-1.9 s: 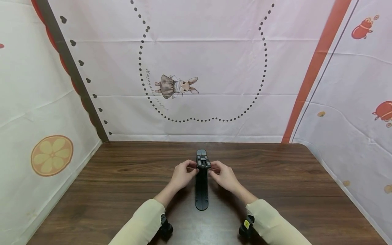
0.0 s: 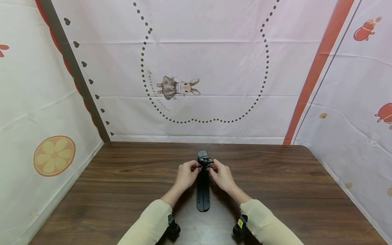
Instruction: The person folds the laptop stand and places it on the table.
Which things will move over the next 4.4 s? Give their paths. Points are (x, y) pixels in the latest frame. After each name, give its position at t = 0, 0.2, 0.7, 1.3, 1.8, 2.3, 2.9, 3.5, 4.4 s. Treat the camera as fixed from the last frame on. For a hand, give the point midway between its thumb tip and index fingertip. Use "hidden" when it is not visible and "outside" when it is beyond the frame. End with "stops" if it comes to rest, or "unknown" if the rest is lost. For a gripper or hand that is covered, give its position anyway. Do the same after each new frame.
left hand: (198, 168) (198, 167) (198, 166) (199, 164) (199, 163) (198, 162) (197, 159) (198, 160) (197, 166)

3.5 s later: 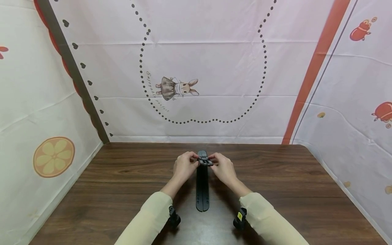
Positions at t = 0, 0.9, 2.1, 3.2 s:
left hand: (197, 160) (196, 167) (195, 174) (195, 176)
right hand: (207, 161) (206, 167) (206, 173) (205, 175)

